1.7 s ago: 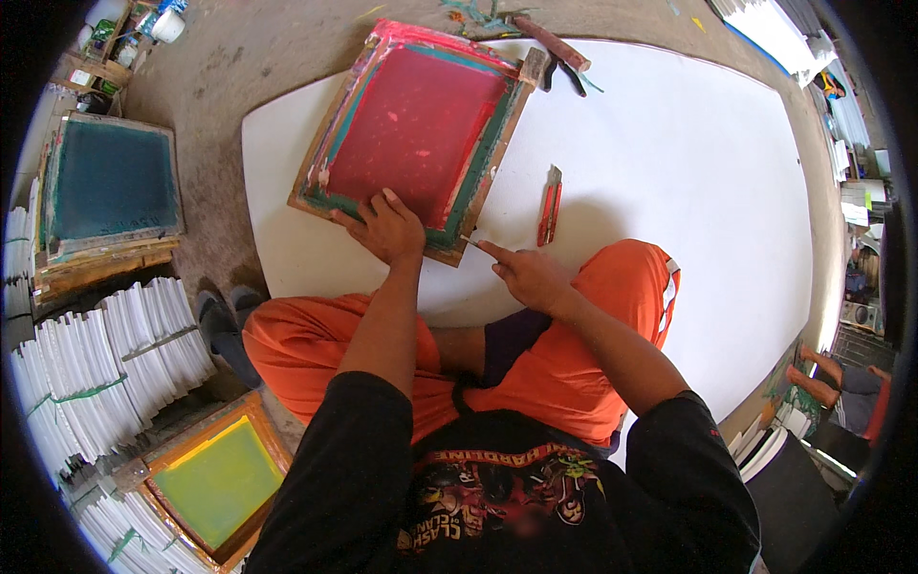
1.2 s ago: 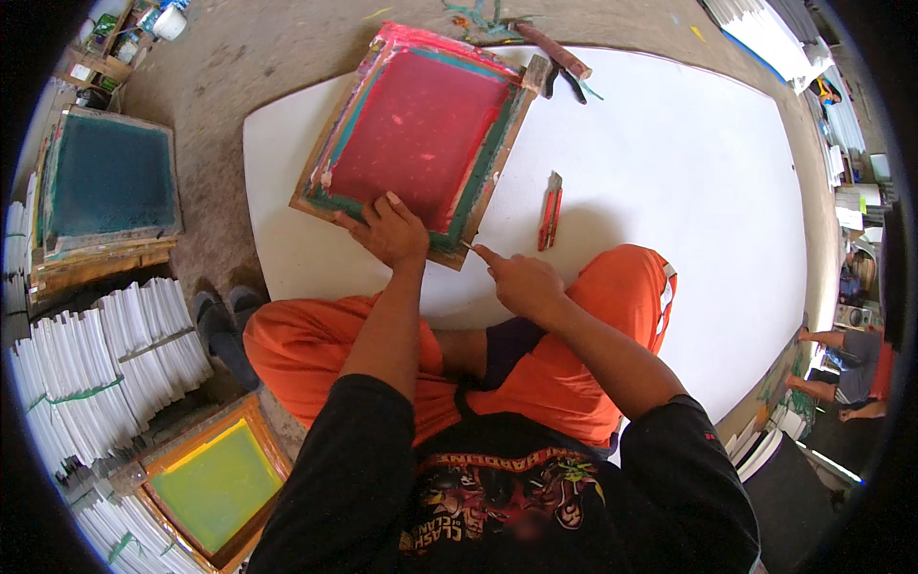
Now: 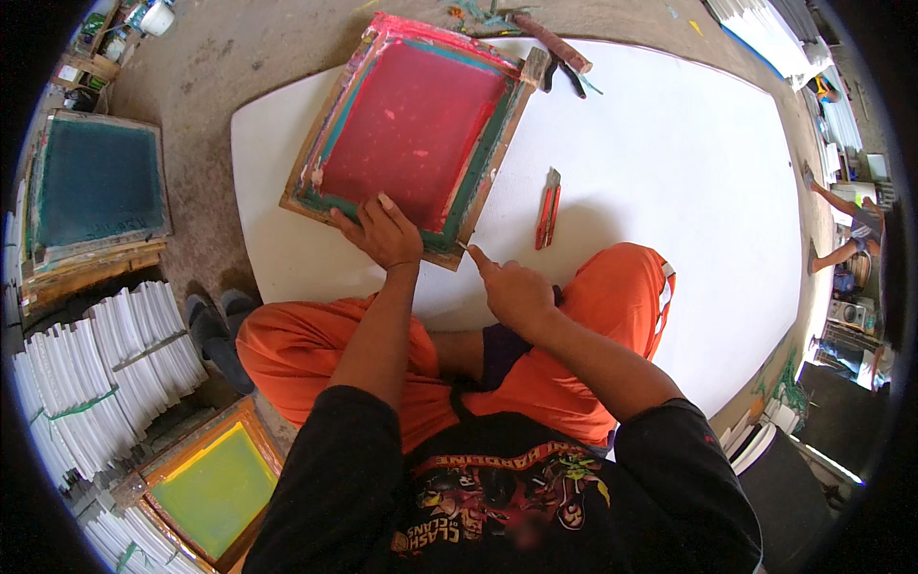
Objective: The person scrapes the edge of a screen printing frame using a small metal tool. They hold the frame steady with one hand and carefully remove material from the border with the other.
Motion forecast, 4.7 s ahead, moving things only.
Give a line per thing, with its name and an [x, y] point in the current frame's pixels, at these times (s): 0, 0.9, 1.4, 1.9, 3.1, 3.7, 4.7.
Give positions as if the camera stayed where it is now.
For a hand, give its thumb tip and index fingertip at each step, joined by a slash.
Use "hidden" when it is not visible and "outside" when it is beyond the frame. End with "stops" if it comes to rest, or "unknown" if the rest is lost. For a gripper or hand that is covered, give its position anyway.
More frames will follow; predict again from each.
wooden screen printing frame with red mesh: [410, 136] [413, 137] [411, 136] [412, 137] [411, 135] [397, 131] [365, 145]
screwdriver-like metal tool with red handle: [476, 255] [473, 249] [474, 252] [471, 248] [479, 278] [479, 254] [493, 243]
left hand: [387, 197]/[377, 195] [385, 196]/[374, 197] [386, 194]/[375, 195] [387, 195]/[376, 195] [391, 193]/[378, 194] [420, 251]/[385, 220] [454, 225]/[416, 221]
right hand: [491, 278]/[476, 246] [477, 271]/[466, 239] [487, 277]/[473, 246] [473, 268]/[465, 236] [472, 264]/[462, 252] [482, 277]/[472, 246] [491, 257]/[488, 222]

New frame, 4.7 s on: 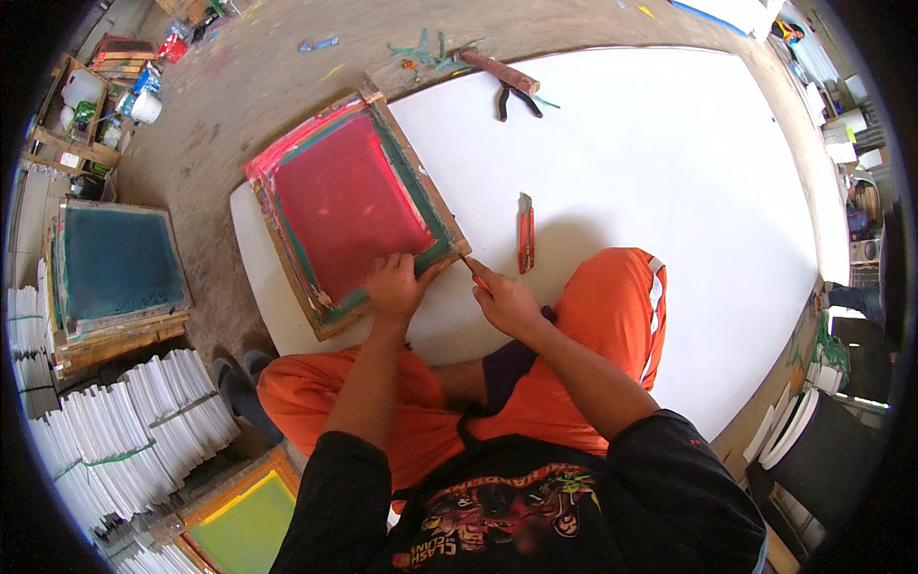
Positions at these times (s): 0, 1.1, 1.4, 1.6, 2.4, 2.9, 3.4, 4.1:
screwdriver-like metal tool with red handle: [479, 277] [485, 258] stops
left hand: [441, 266]/[407, 269] [406, 237]/[386, 240] [411, 237]/[392, 237] [418, 250]/[406, 239] [415, 254]/[404, 240] [415, 254]/[404, 241] [417, 257]/[405, 242] [449, 273]/[436, 252]
right hand: [479, 290]/[471, 258] [489, 277]/[484, 252] [492, 277]/[484, 252] [492, 282]/[483, 255] [501, 278]/[487, 250] [497, 277]/[482, 248] stops

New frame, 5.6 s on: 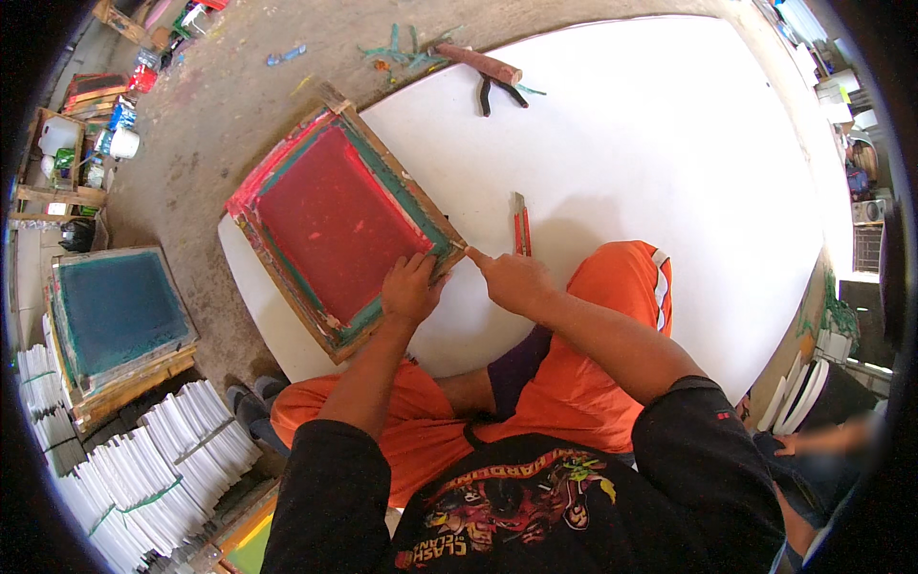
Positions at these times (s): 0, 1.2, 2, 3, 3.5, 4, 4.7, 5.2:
screwdriver-like metal tool with red handle: [478, 258] [486, 265] stops
right hand: [489, 274]/[474, 246] [488, 265]/[497, 274] [485, 262]/[494, 275] [488, 261]/[476, 279] [489, 283]/[481, 259] [485, 279]/[477, 255] [486, 277]/[476, 259] [480, 275]/[474, 247]

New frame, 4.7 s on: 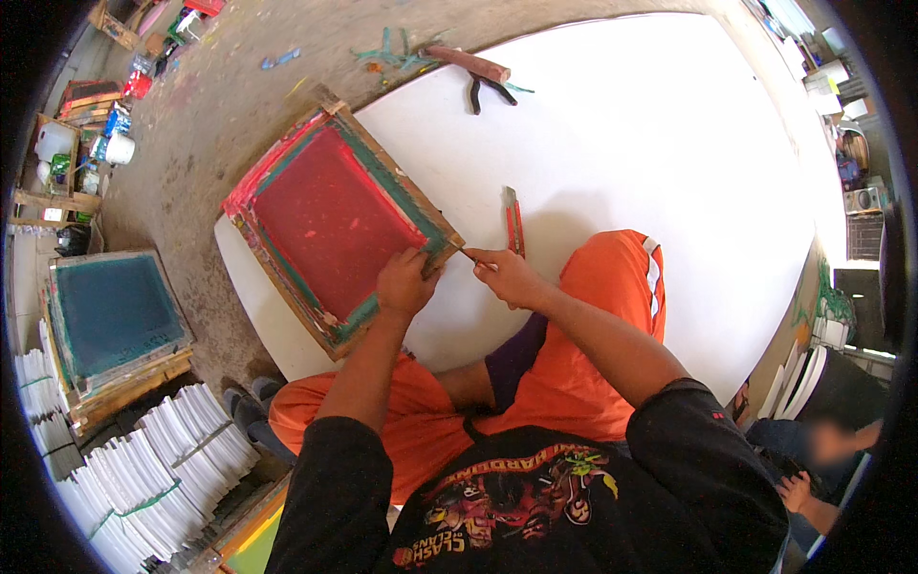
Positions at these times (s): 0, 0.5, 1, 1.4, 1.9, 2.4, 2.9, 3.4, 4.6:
right hand: [480, 270]/[470, 253] [474, 268]/[468, 242] [467, 273]/[464, 245] [458, 267]/[458, 240] [470, 277]/[465, 255] [474, 267]/[469, 247] [477, 277]/[472, 255] [477, 276]/[469, 253] [468, 277]/[465, 253]

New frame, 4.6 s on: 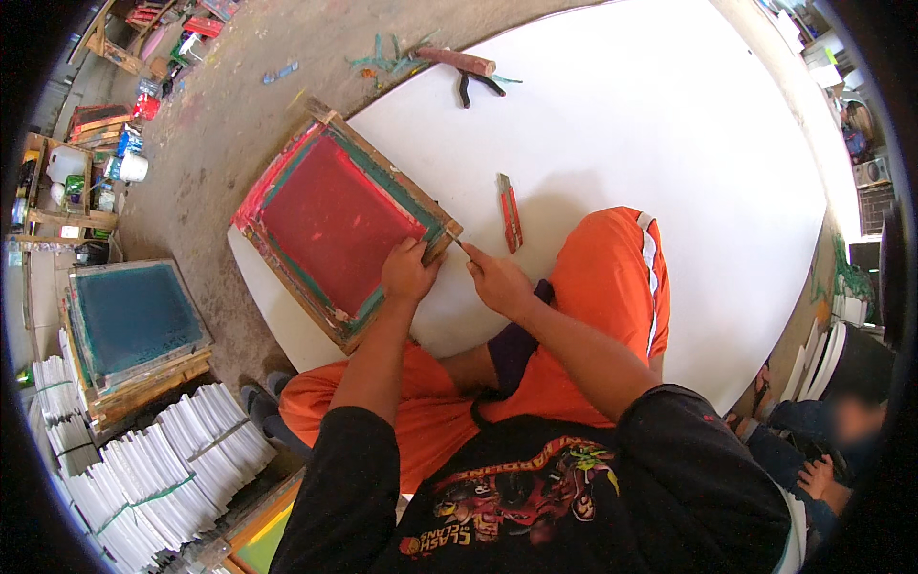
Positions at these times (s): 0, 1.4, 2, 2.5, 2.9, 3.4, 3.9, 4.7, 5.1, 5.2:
screwdriver-like metal tool with red handle: [472, 255] [473, 257] [482, 254] [476, 250] [483, 240] [480, 240] [473, 233] [477, 239] stops
right hand: [470, 265]/[466, 243] [473, 263]/[471, 240] [473, 258]/[472, 240] [479, 261]/[473, 238] [486, 251]/[478, 228] [483, 253]/[476, 229] [479, 251]/[478, 231] [478, 251]/[475, 228] [475, 250]/[471, 226] [478, 256]/[475, 233]

